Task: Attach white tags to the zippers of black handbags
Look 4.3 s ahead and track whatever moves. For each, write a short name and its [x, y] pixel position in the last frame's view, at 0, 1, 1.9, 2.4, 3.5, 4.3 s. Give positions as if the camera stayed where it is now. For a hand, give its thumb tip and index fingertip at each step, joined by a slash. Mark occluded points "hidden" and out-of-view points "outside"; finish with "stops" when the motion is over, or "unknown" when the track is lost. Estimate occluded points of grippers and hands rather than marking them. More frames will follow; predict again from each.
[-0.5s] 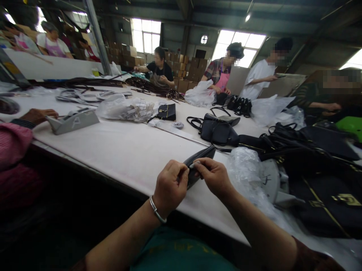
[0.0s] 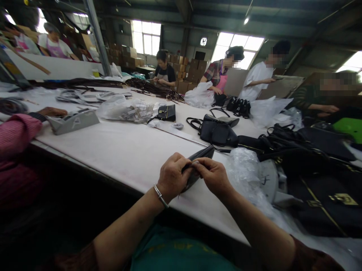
small black handbag with gold clasp: [198, 162] [199, 161] [204, 162] [202, 168] stops
small white tag: [193, 168] [194, 172] [198, 170] [200, 172] hidden hidden
left hand: [192, 167]/[193, 166] [193, 176]/[193, 184] [198, 167]/[195, 173] [186, 181]/[180, 171] [199, 166]/[197, 163] [196, 167]/[195, 160]
right hand: [194, 164]/[192, 165] [200, 178]/[194, 172] [205, 179]/[195, 173] [207, 187]/[208, 174] [199, 161]/[202, 166] [203, 163]/[204, 166]

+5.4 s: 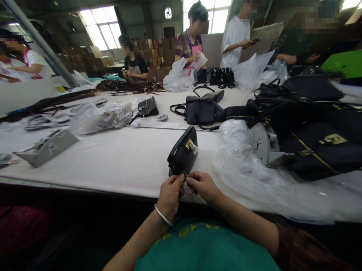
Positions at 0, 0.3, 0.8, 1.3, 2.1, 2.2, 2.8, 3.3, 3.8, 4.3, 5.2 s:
right hand: [186, 178]/[188, 183] [199, 180]/[194, 180] [248, 156]/[243, 156] [244, 152]/[241, 154] [253, 154]/[251, 154] [249, 156]/[247, 157] [248, 150]/[245, 151] [246, 155]/[244, 156] [238, 155]/[236, 156] [239, 155]/[239, 156] [229, 162]/[229, 163]

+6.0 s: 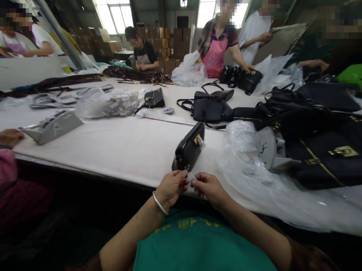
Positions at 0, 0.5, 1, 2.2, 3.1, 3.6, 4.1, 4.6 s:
small translucent white tag: [191, 178] [190, 181] [186, 178] [183, 173] [184, 175] stops
right hand: [192, 181]/[193, 184] [190, 183]/[188, 182] [188, 174]/[188, 176] [188, 172]/[186, 175] [186, 170]/[185, 173] [186, 172]/[185, 174] [186, 172]/[183, 170] [186, 172]/[184, 168]

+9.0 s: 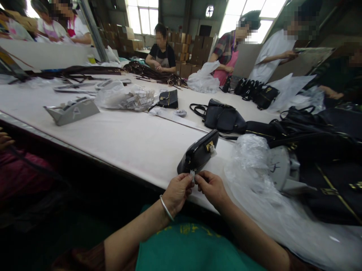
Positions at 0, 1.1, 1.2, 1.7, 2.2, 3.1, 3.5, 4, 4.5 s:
right hand: [196, 176]/[194, 180] [194, 173]/[193, 177] [193, 173]/[193, 177] [192, 173]/[192, 177] [193, 173]/[192, 177] [196, 182]/[190, 176] stops

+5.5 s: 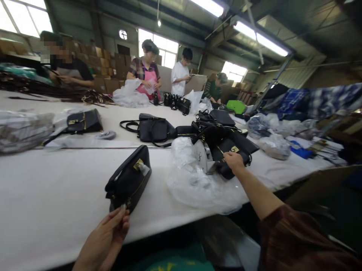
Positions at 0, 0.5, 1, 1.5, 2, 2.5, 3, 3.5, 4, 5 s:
small translucent white tag: [123, 208] [122, 207] [122, 210] [122, 213] [120, 215] [119, 217] [120, 215] [125, 212] [127, 213] [126, 216]
right hand: [223, 154]/[221, 156] [216, 157]/[217, 159] [217, 169]/[218, 171] [154, 206]/[156, 211] [123, 211]/[126, 215] [122, 210]/[129, 214] [123, 207]/[129, 212] [131, 208]/[129, 212] [129, 209]/[129, 215] [123, 210]/[126, 216]

